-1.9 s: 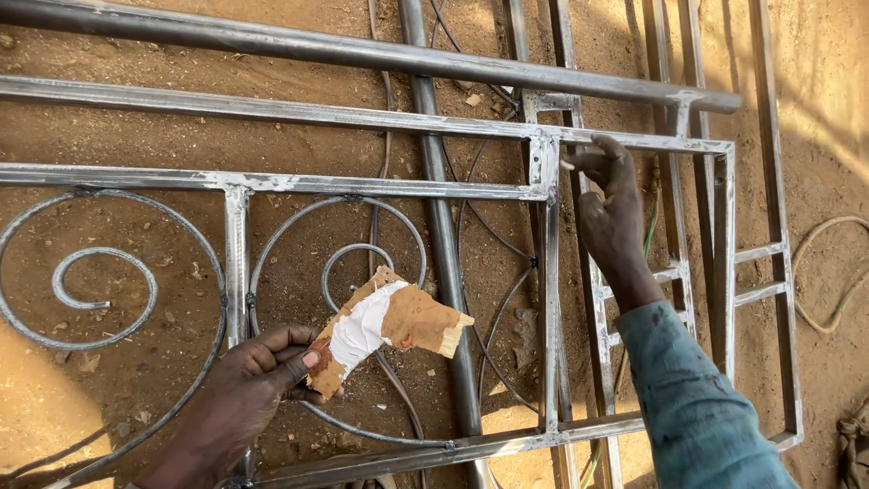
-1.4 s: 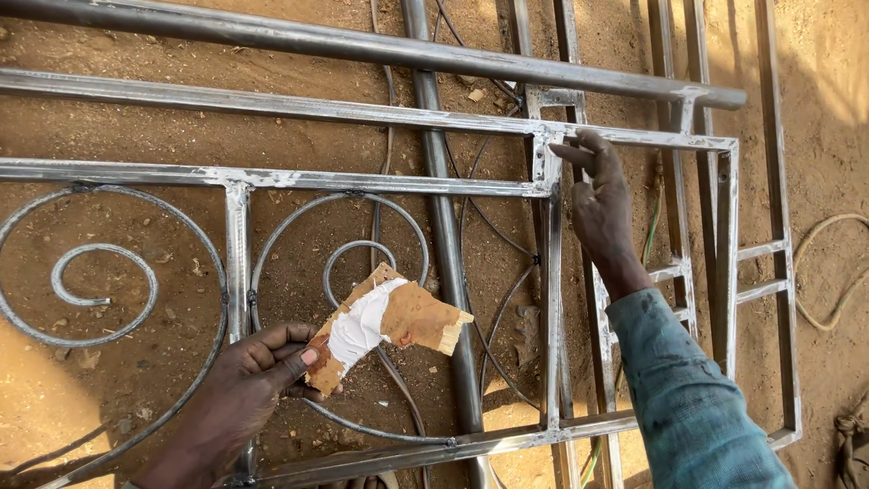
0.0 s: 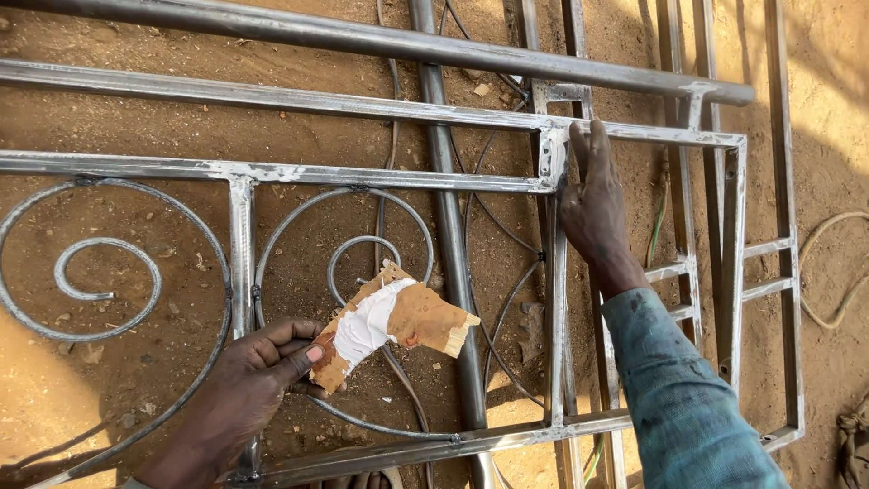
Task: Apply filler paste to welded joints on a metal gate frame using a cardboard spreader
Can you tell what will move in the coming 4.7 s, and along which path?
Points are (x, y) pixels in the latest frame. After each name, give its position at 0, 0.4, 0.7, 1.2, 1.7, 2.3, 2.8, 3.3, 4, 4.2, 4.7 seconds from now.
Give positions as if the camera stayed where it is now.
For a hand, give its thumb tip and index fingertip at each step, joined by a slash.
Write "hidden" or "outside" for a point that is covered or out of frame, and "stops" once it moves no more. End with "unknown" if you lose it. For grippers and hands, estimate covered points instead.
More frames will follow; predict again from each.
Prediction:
cardboard piece with white filler paste: (387, 321) (385, 321) (384, 320) (384, 320) (382, 318) (380, 315) (369, 307) (238, 311) outside outside outside
left hand: (323, 352)/(340, 336) (321, 353)/(334, 332) (320, 353)/(331, 335) (320, 351)/(333, 334) (320, 353)/(331, 330) (316, 350)/(330, 330) (309, 345)/(318, 325) (196, 351)/(210, 341) outside outside outside
right hand: (582, 192)/(601, 119) (571, 195)/(582, 129) (589, 186)/(569, 148) (584, 211)/(573, 147) (595, 199)/(599, 132) (584, 217)/(558, 177) (586, 236)/(558, 199) (298, 352)/(229, 289) unknown

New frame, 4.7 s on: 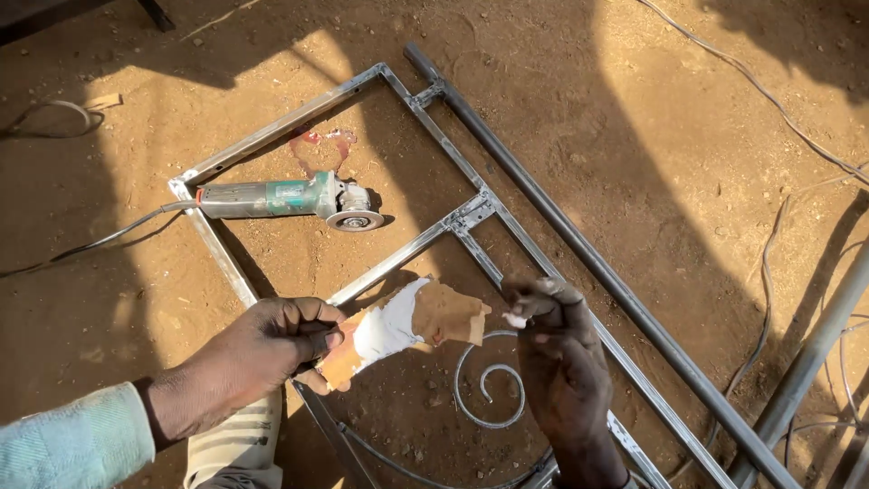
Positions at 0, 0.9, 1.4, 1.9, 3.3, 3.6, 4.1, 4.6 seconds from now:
cardboard piece with white filler paste: (399, 323) (371, 335) (374, 341) (370, 340) (354, 343) (354, 342) (360, 341) (361, 335)
left hand: (339, 339)/(351, 333) (316, 360)/(329, 355) (320, 363)/(331, 363) (315, 367)/(325, 362) (300, 373)/(313, 366) (300, 370)/(314, 366) (306, 369)/(316, 364) (316, 361)/(324, 350)
right hand: (536, 348)/(539, 293) (486, 254)/(480, 212) (486, 247)/(488, 201) (500, 238)/(510, 190) (495, 243)/(502, 192) (487, 254)/(486, 202) (486, 255)/(484, 204) (413, 326)/(406, 281)

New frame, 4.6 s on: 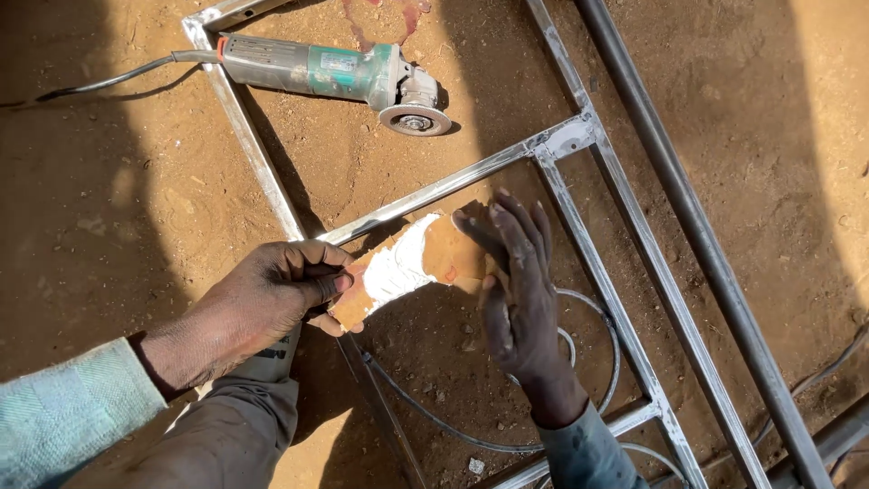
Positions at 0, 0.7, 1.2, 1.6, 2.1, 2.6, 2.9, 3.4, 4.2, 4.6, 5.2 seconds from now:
left hand: (348, 285)/(358, 272) (367, 286)/(375, 281) (334, 289)/(347, 285) (337, 298)/(348, 291) (334, 299)/(346, 297) (331, 300)/(339, 297) (332, 301)/(342, 296) (329, 300)/(338, 295) (333, 297)/(339, 298) (330, 299)/(343, 290) (324, 302)/(328, 290)
right hand: (493, 277)/(494, 214) (431, 329)/(415, 269) (579, 251)/(591, 209) (555, 207)/(591, 130) (546, 213)/(585, 146) (515, 201)/(564, 139) (528, 198)/(582, 141) (515, 206)/(544, 137) (524, 197)/(531, 136) (540, 198)/(549, 137) (533, 187)/(541, 133)

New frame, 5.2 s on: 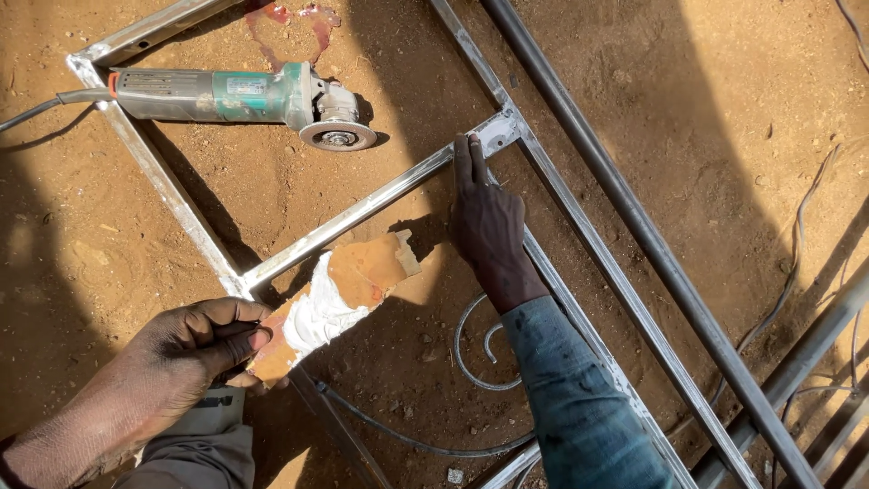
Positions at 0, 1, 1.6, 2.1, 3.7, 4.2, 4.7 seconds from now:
cardboard piece with white filler paste: (333, 300) (395, 325) (494, 240) outside outside outside outside
metal gate frame with spiral scrolls: (563, 429) (563, 429) (563, 429) (576, 429) hidden hidden outside
left hand: (260, 342)/(265, 328) (332, 348)/(341, 340) (402, 250)/(423, 234) (822, 447)/(804, 416) outside outside outside
right hand: (465, 191)/(463, 138) (443, 413)/(508, 343) outside outside unknown

